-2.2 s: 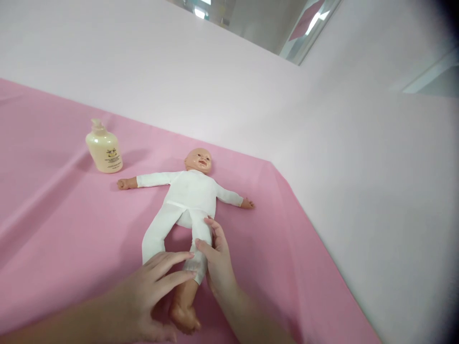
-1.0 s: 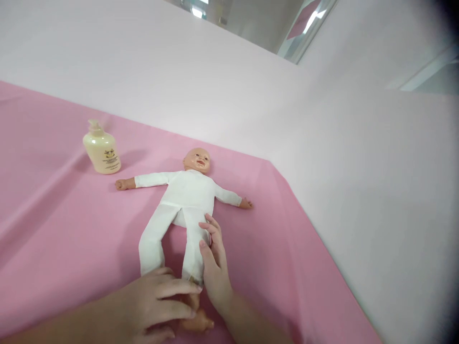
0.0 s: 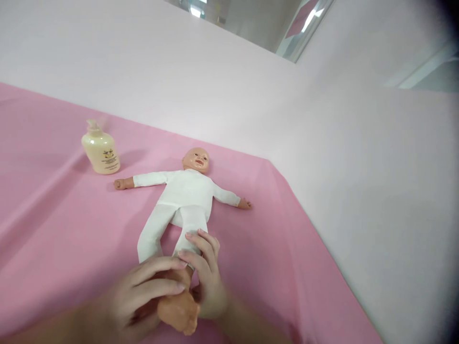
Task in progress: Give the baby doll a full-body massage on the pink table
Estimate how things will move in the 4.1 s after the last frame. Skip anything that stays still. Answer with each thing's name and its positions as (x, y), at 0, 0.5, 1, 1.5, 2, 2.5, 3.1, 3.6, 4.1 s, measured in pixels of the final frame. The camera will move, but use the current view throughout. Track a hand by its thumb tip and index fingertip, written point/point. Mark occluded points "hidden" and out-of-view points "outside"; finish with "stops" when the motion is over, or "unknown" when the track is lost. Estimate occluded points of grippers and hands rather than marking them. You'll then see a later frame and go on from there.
left hand: (162, 300)/(181, 288) (166, 329)/(183, 288) (162, 317)/(183, 282) (164, 311)/(183, 282) (169, 309)/(185, 282) (165, 297)/(182, 283) (161, 291)/(181, 288) (162, 288)/(178, 281) (167, 312)/(180, 284)
right hand: (173, 287)/(176, 256) (176, 284)/(172, 258) (176, 281)/(173, 260) (173, 281)/(170, 261) (176, 278)/(170, 273) (168, 300)/(171, 275) (162, 319)/(175, 287) (157, 341)/(181, 290) outside/(180, 290)

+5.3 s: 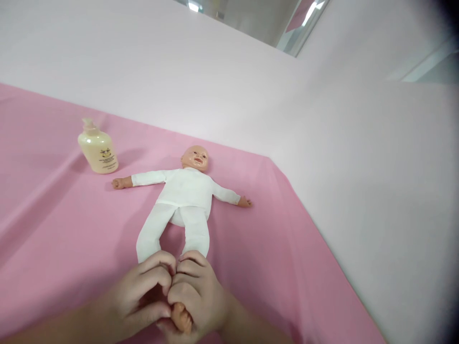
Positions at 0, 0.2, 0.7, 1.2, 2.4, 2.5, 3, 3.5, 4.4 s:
left hand: (169, 301)/(164, 302) (163, 291)/(164, 300) (162, 284)/(165, 299) (162, 283)/(164, 295) (163, 284)/(166, 292) (163, 283)/(165, 292) (162, 283)/(164, 297) (161, 280)/(162, 298) (158, 281)/(161, 296)
right hand: (158, 322)/(169, 303) (155, 340)/(171, 307) outside/(171, 304) (152, 326)/(169, 300) outside/(172, 297) (146, 343)/(172, 298) (150, 326)/(160, 295) (150, 327)/(158, 295) (164, 290)/(153, 294)

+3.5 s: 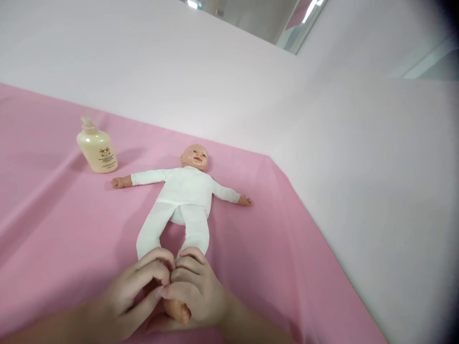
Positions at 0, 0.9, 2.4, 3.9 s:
left hand: (161, 279)/(163, 296) (158, 279)/(161, 294) (162, 283)/(169, 283) (168, 280)/(182, 259)
right hand: (150, 325)/(158, 293) (165, 288)/(153, 292) (168, 283)/(170, 274) (152, 325)/(163, 300)

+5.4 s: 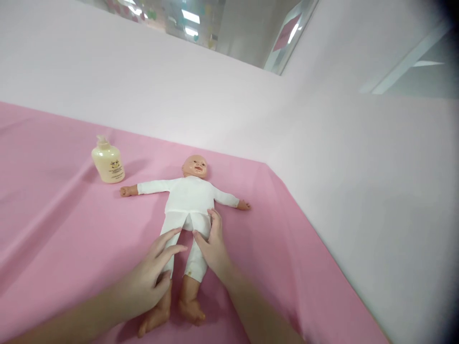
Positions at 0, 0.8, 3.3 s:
baby doll in white outfit: (188, 212) (189, 213) (192, 223)
left hand: (162, 268)/(185, 250) (188, 185)/(184, 171) unknown
right hand: (198, 231)/(208, 210) (198, 233)/(215, 207) (213, 230)/(188, 245)

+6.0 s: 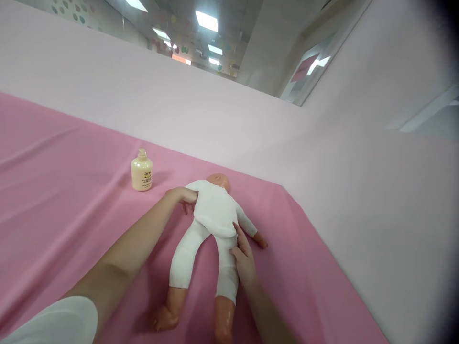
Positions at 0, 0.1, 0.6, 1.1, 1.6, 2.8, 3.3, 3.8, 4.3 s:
baby doll in white outfit: (213, 226) (214, 225) (209, 231) (209, 231) (212, 235) (217, 228) stops
right hand: (231, 248)/(233, 223) (232, 249)/(234, 223) (232, 254)/(227, 227) (231, 254)/(225, 228) (230, 239)/(229, 230) (228, 216)/(225, 203) (225, 218)/(224, 203) (226, 218)/(221, 207) (228, 214)/(227, 227)

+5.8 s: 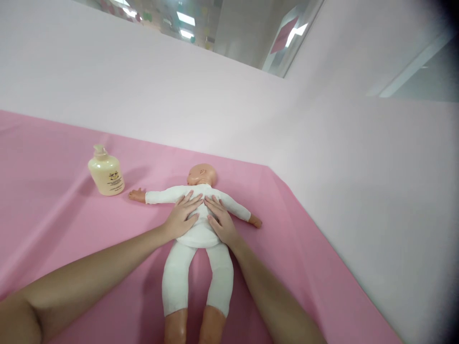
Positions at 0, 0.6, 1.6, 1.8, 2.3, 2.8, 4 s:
left hand: (197, 213)/(205, 199) (201, 223)/(208, 221) (202, 221)/(204, 226) (202, 221)/(204, 226) (202, 221)/(203, 226) (202, 221)/(203, 226) (198, 218)/(203, 220)
right hand: (207, 215)/(202, 200) (208, 220)/(208, 225) (204, 222)/(209, 225) (204, 222)/(209, 224) (204, 222)/(209, 224) (204, 222)/(210, 225) (206, 216)/(206, 221)

